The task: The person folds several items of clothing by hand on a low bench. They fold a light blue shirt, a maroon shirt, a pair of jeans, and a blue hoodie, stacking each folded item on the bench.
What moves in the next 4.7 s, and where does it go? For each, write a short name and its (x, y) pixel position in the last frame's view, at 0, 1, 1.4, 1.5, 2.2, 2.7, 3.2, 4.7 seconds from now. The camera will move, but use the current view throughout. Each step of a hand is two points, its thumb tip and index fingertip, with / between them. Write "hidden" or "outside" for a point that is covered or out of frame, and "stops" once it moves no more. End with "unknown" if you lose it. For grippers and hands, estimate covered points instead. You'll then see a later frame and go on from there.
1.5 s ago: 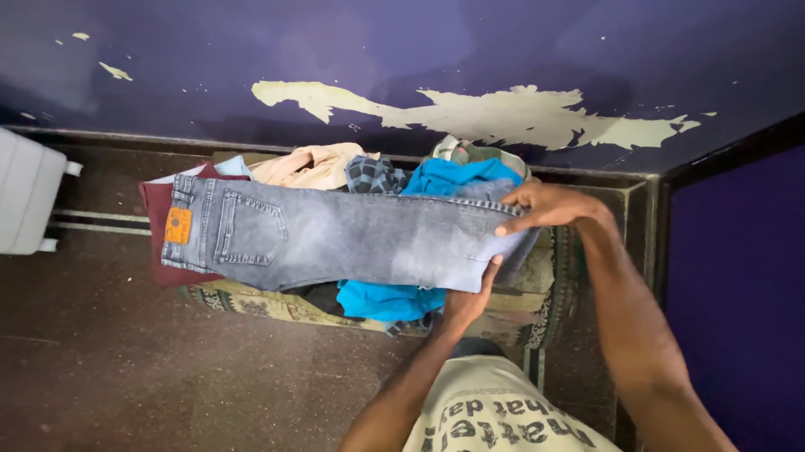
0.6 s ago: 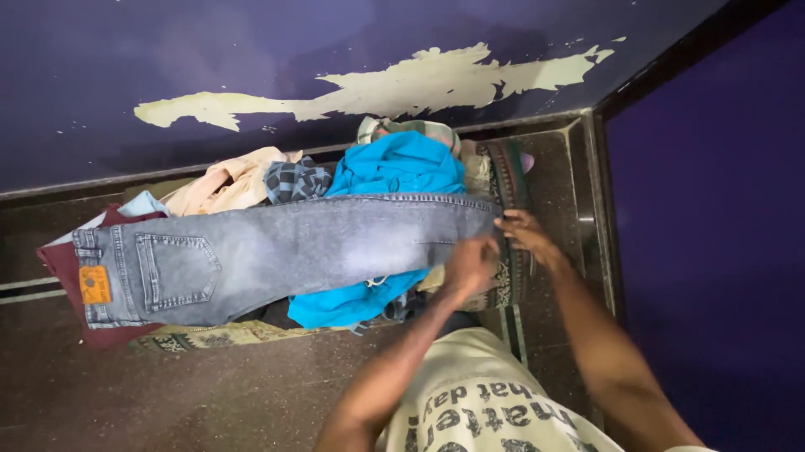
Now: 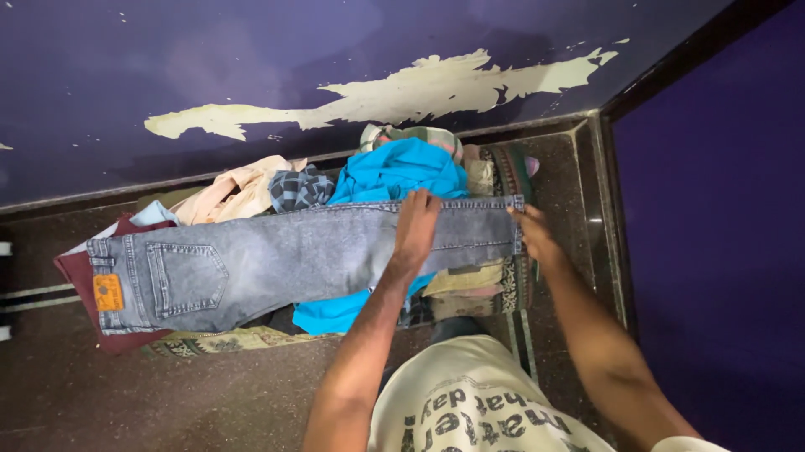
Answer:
grey-blue denim jeans: (308, 257) (297, 257) (269, 282) (263, 287) (194, 289) (203, 275) (163, 308) (138, 297)
left hand: (427, 215)/(435, 202) (394, 252)/(375, 229) (406, 279)/(375, 239) (405, 286)/(372, 249) (282, 301)/(275, 295) (240, 299)/(250, 300) (251, 314)/(218, 293) (156, 299)/(148, 312)
right hand: (508, 210)/(505, 207) (523, 216)/(519, 203) (491, 171)/(469, 154) (447, 158)/(427, 150) (216, 251)/(231, 250) (274, 289)/(261, 272) (294, 251)/(283, 240) (277, 288)/(272, 267)

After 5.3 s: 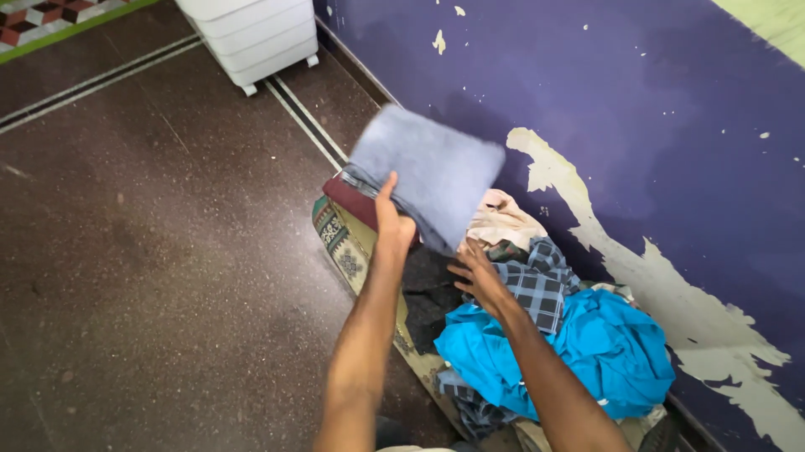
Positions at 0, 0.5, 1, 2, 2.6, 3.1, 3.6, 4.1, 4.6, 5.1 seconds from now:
grey-blue denim jeans: (425, 173) (381, 184) (388, 165) stops
bright blue drawstring garment: (572, 352) (572, 352) (571, 354) (562, 335) (578, 334) (574, 330) (587, 349) (553, 377) (524, 325) (550, 206)
left hand: (392, 174)/(403, 166) (381, 218)/(392, 220) (463, 294)/(455, 282) (481, 284)/(476, 273) (579, 372)/(592, 346) (559, 351)/(567, 341) (545, 341)/(551, 328) (510, 348)/(506, 314) (368, 241)/(374, 220) (200, 107)/(195, 82)
right hand: (464, 251)/(468, 239) (464, 276)/(466, 265) (495, 305)/(488, 292) (605, 376)/(638, 368) (615, 375)/(614, 391) (610, 362)/(626, 337) (580, 336)/(590, 325) (552, 338)/(538, 305) (743, 261)/(752, 237) outside/(793, 118)

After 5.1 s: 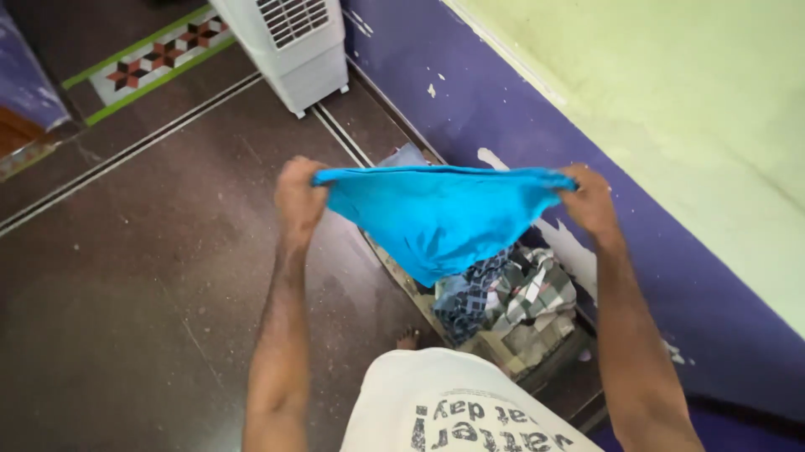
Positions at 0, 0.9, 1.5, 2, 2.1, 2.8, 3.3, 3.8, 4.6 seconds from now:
bright blue drawstring garment: (440, 216) (391, 248) (380, 259) (406, 268) (401, 270) (398, 229) (376, 237) (375, 238) (418, 251)
left hand: (331, 180)/(330, 173) (254, 216)/(251, 217) (292, 248)/(299, 248) (314, 244)/(322, 256) (316, 241)/(321, 251) (290, 213)/(294, 200) (261, 230)/(267, 223) (221, 217)/(220, 218) (273, 224)/(271, 234)
right hand: (563, 186)/(556, 176) (476, 195)/(471, 190) (454, 202)/(450, 215) (442, 207)/(439, 213) (446, 205)/(445, 208) (481, 178)/(476, 178) (491, 216)/(493, 222) (517, 200)/(516, 207) (548, 222)/(562, 235)

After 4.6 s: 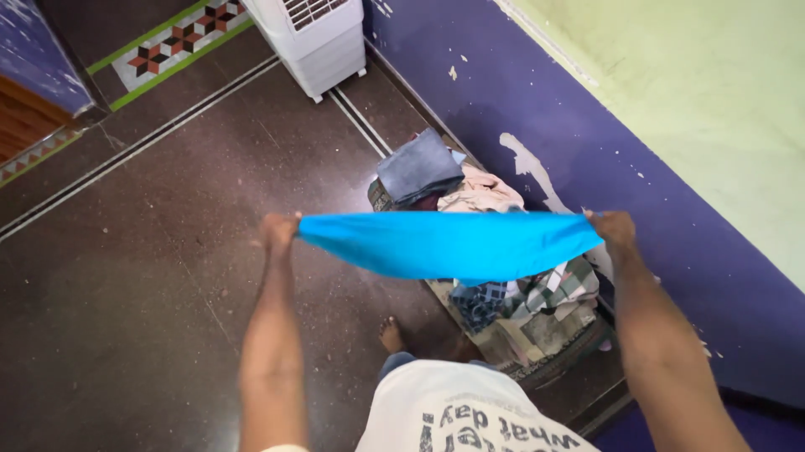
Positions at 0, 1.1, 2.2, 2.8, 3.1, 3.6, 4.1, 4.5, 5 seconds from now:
bright blue drawstring garment: (447, 245) (463, 205) (462, 220) (468, 216) (475, 218) (485, 199) (462, 232) (460, 230) (468, 216)
left hand: (299, 217)/(297, 227) (343, 250)/(342, 264) (399, 230)/(399, 215) (415, 208)/(417, 199) (414, 196)/(416, 189) (423, 148)/(419, 135) (399, 236)/(388, 218) (393, 253)/(388, 254) (386, 261)/(379, 261)
right hand: (583, 216)/(597, 230) (596, 262)/(592, 272) (514, 236)/(518, 227) (512, 214)/(514, 204) (517, 217)/(521, 213) (536, 178)/(544, 170) (560, 261)/(561, 265) (555, 267)/(567, 280) (562, 283)/(572, 281)

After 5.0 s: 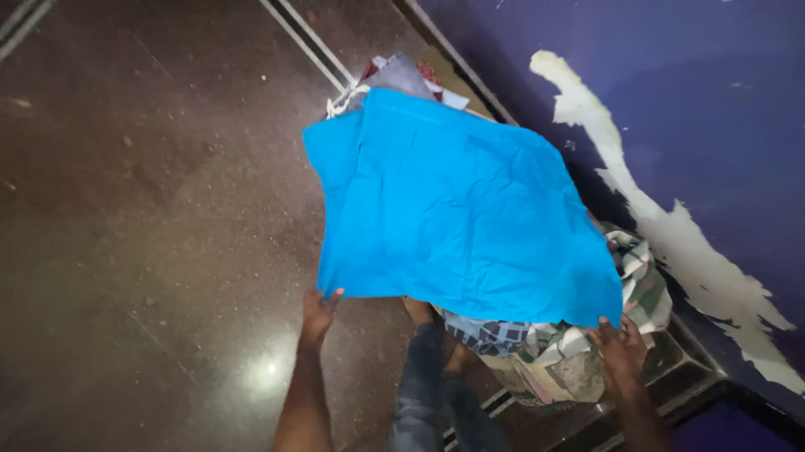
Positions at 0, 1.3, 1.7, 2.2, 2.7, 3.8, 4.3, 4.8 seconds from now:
bright blue drawstring garment: (459, 213) (465, 302) (499, 380) outside outside outside outside outside
left hand: (342, 294)/(335, 287) (254, 379)/(245, 382) (224, 397)/(210, 372) outside outside unknown
right hand: (602, 320)/(616, 310) (659, 377)/(645, 375) (693, 346)/(729, 332) (403, 446)/(404, 408) outside outside/(301, 434) outside outside

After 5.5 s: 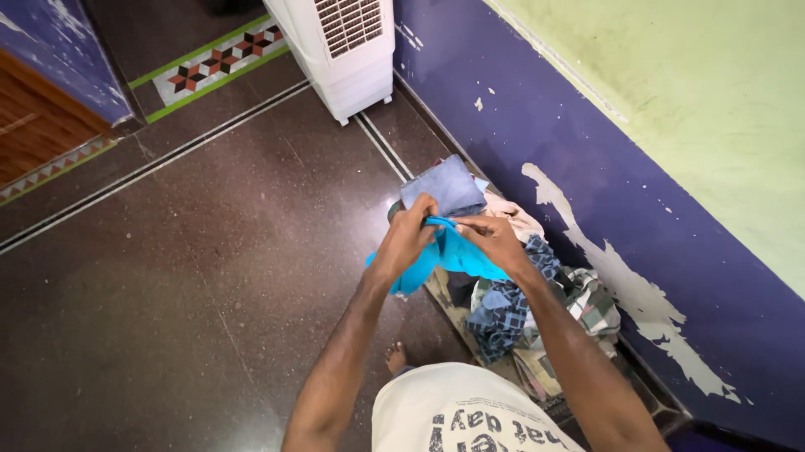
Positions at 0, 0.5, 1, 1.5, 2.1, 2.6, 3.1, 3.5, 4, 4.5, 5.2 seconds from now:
bright blue drawstring garment: (447, 251) (442, 266) (444, 272) (429, 227) (455, 240) (491, 162) (520, 240) (516, 241) (516, 242) (512, 241) (518, 235)
left hand: (439, 222)/(434, 212) (432, 233)/(426, 218) (426, 219)/(421, 215) (369, 193)/(366, 193) (381, 216)/(381, 213) (416, 190)/(412, 183) (492, 300)/(492, 296) (514, 326)/(511, 320) (462, 283)/(458, 285) (461, 253)/(455, 255) (473, 246)/(473, 250)
right hand: (459, 229)/(451, 221) (444, 226)/(441, 221) (442, 237)/(441, 221) (513, 235)/(506, 230) (550, 198)/(540, 190) (598, 146)/(590, 137) (592, 264)/(588, 255) (595, 278)/(593, 269) (503, 265)/(497, 251) (484, 254)/(484, 238) (472, 240)/(478, 250)

